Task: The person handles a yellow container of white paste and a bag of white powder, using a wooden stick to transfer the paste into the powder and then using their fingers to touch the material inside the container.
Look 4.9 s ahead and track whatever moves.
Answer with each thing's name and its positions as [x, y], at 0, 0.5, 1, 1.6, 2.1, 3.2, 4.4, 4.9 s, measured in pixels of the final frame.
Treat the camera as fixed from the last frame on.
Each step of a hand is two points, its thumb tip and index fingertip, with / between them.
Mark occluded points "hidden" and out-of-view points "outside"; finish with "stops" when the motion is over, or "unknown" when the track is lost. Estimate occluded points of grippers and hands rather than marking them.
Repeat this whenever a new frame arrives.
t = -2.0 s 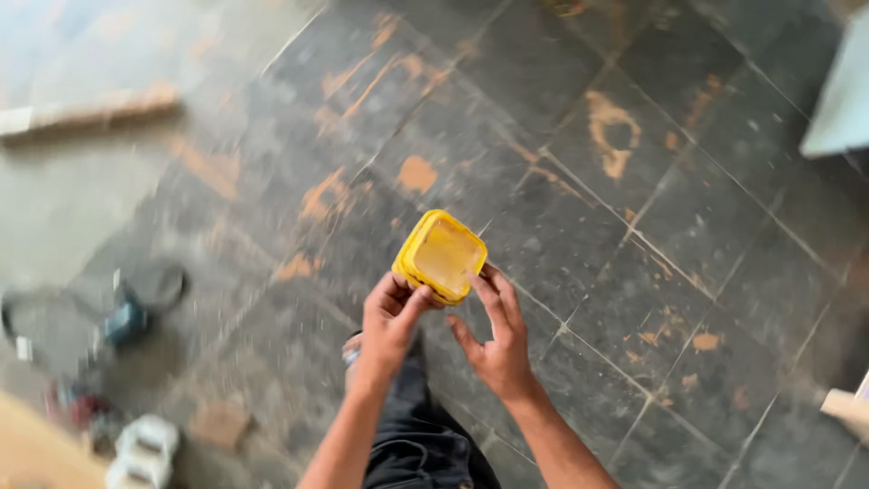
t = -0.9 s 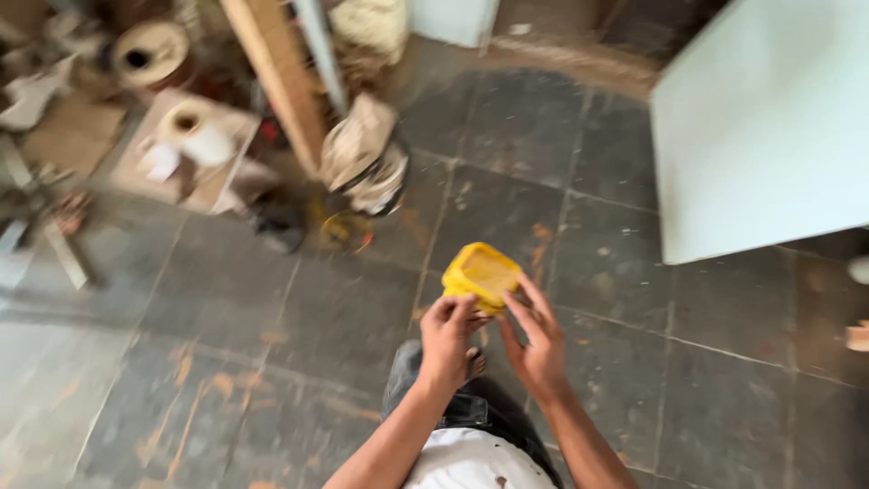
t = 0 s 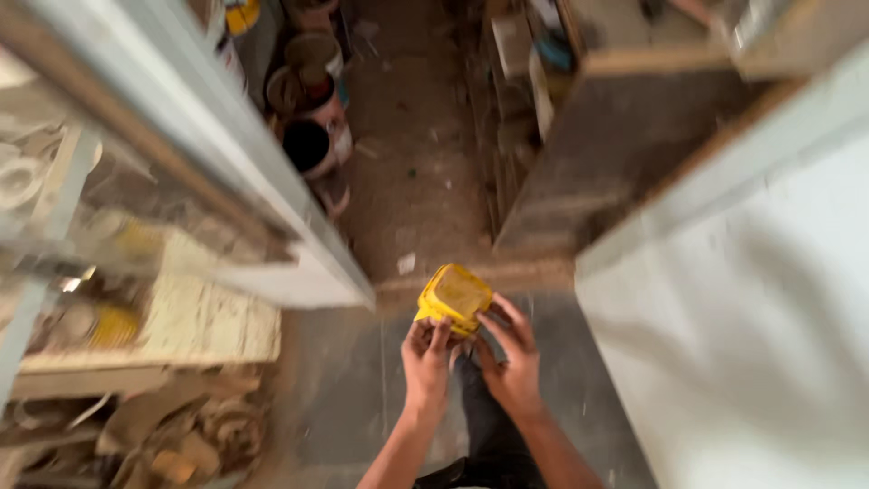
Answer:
yellow square container: [455, 299] outside outside outside outside outside outside outside
left hand: [444, 314]/[447, 314] [341, 44]/[347, 44] outside outside outside outside outside outside
right hand: [477, 330]/[479, 307] [378, 12]/outside outside outside outside outside outside outside

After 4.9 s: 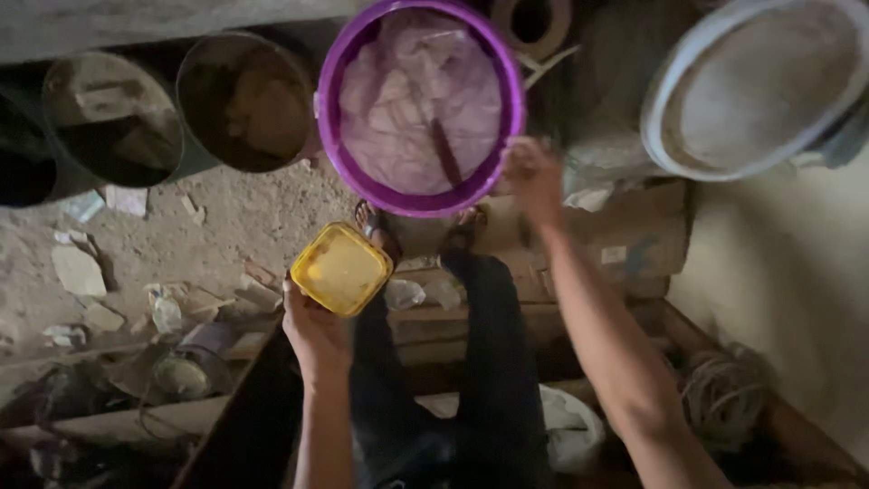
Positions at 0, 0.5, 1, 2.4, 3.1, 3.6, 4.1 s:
yellow square container: [341, 269] [321, 283] [291, 286] [739, 105] [745, 109] [741, 113] [625, 169]
paste-coated wooden stick: [439, 139] [444, 129] [421, 124] [763, 113] [754, 114] [768, 111] [658, 134]
left hand: [284, 280]/[314, 261] [280, 303]/[304, 280] [251, 307]/[279, 284] [682, 93]/[689, 92] [677, 120]/[668, 118] [706, 120]/[701, 111] [592, 180]/[598, 176]
right hand: [510, 165]/[508, 156] [446, 145]/[460, 156] [429, 163]/[449, 176] [711, 186]/[733, 178] [705, 161]/[751, 153] [717, 158]/[740, 157] [629, 225]/[648, 212]

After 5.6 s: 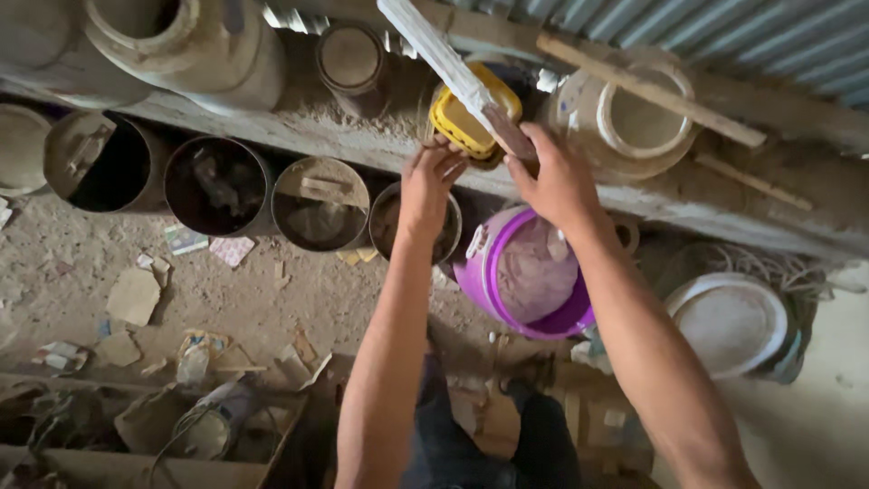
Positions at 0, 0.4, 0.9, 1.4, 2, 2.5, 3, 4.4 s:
yellow square container: [474, 111] [457, 124] hidden hidden hidden hidden hidden hidden
paste-coated wooden stick: [458, 77] [515, 140] hidden hidden hidden hidden hidden hidden
left hand: [438, 150]/[449, 139] [433, 233]/[440, 226] [534, 286]/[531, 282] [534, 271]/[533, 267] [542, 258]/[541, 252] [548, 267]/[542, 261] [544, 254]/[541, 253] [492, 314]/[488, 321]
right hand: [507, 162]/[522, 126] [619, 220]/[620, 211] [579, 292]/[580, 284] [566, 260]/[570, 254] [582, 299]/[586, 275] [602, 307]/[605, 288] [599, 300]/[597, 283] [590, 249]/[585, 233]

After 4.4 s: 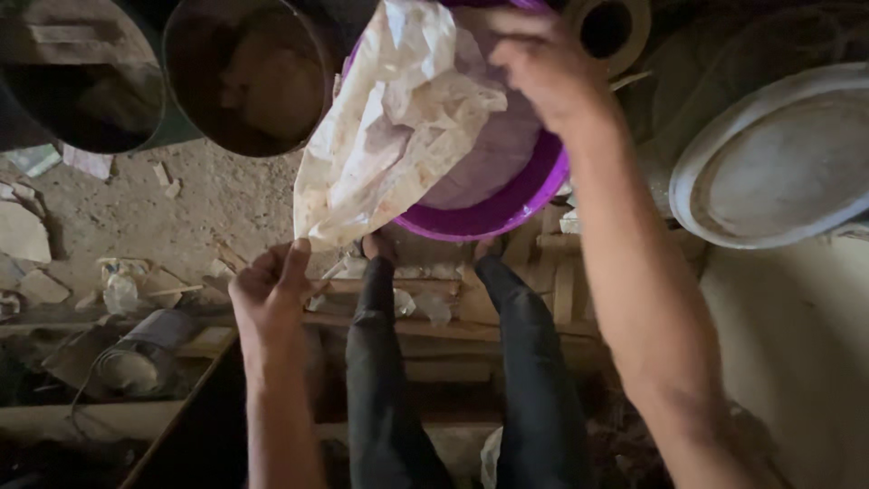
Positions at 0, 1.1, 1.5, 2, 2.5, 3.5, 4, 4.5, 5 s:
white plastic bag: [401, 122] [407, 130] [445, 163] [406, 167] [402, 187] [442, 180] [437, 170] [440, 172] [447, 166]
left hand: [301, 240]/[309, 248] [294, 245]/[306, 251] [273, 194]/[280, 207] [258, 221]/[247, 227] [256, 233]/[254, 240] [266, 197]/[267, 190] [298, 129]/[299, 121] [281, 184]/[277, 171] [418, 193]/[411, 194]
right hand: [499, 67]/[493, 29] [492, 119]/[487, 120] [569, 255]/[570, 268] [438, 346]/[443, 344] [490, 243]/[488, 228] [588, 230]/[588, 225] [576, 169]/[580, 160] [621, 195]/[631, 173] [554, 177]/[547, 151]

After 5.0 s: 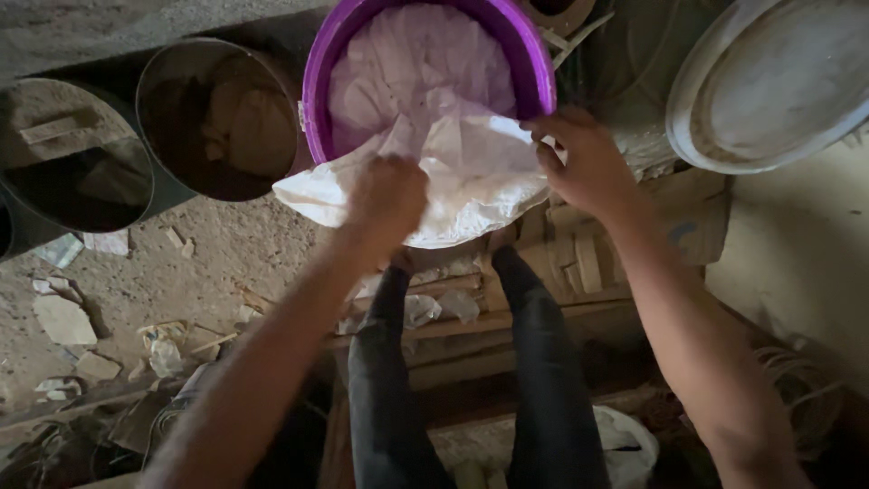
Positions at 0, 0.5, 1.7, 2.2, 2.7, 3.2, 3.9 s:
white plastic bag: [432, 163] [417, 152] [429, 122] [430, 113] [424, 125] stops
left hand: [408, 196]/[401, 199] [319, 74]/[321, 73] [276, 46]/[275, 47] [333, 244]/[335, 241] [391, 245]/[396, 247] [357, 282]/[364, 268] [571, 114]/[547, 39]
right hand: [539, 147]/[526, 123] [511, 149]/[506, 143] outside [575, 176]/[568, 174] [559, 217]/[554, 207] [678, 194]/[644, 141] outside

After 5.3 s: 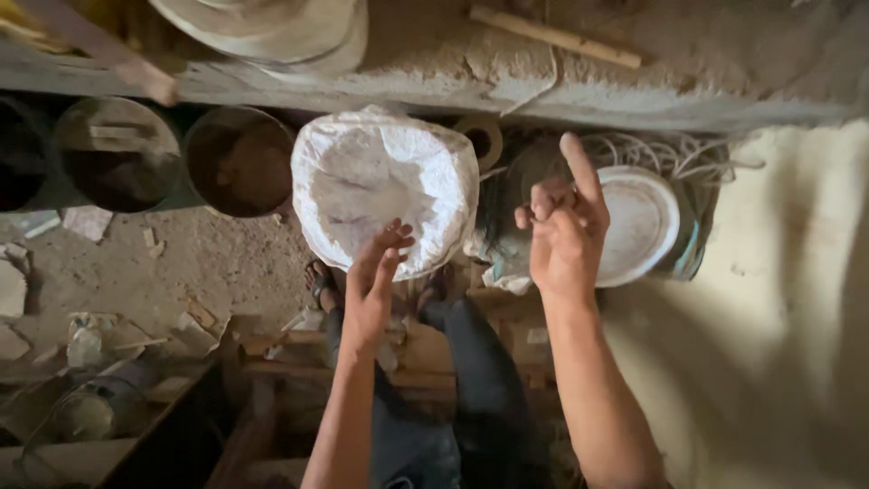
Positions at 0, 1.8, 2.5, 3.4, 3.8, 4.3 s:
yellow square container: [30, 23] [30, 23] outside [237, 304] [266, 318] [268, 320]
paste-coated wooden stick: [84, 33] [84, 33] outside [406, 187] [403, 199] [438, 240]
right hand: [546, 213]/[570, 146] [305, 182]/[319, 131] [117, 63]/[106, 17] [422, 211]/[426, 212] [414, 206]/[417, 201] [486, 289]/[485, 256]

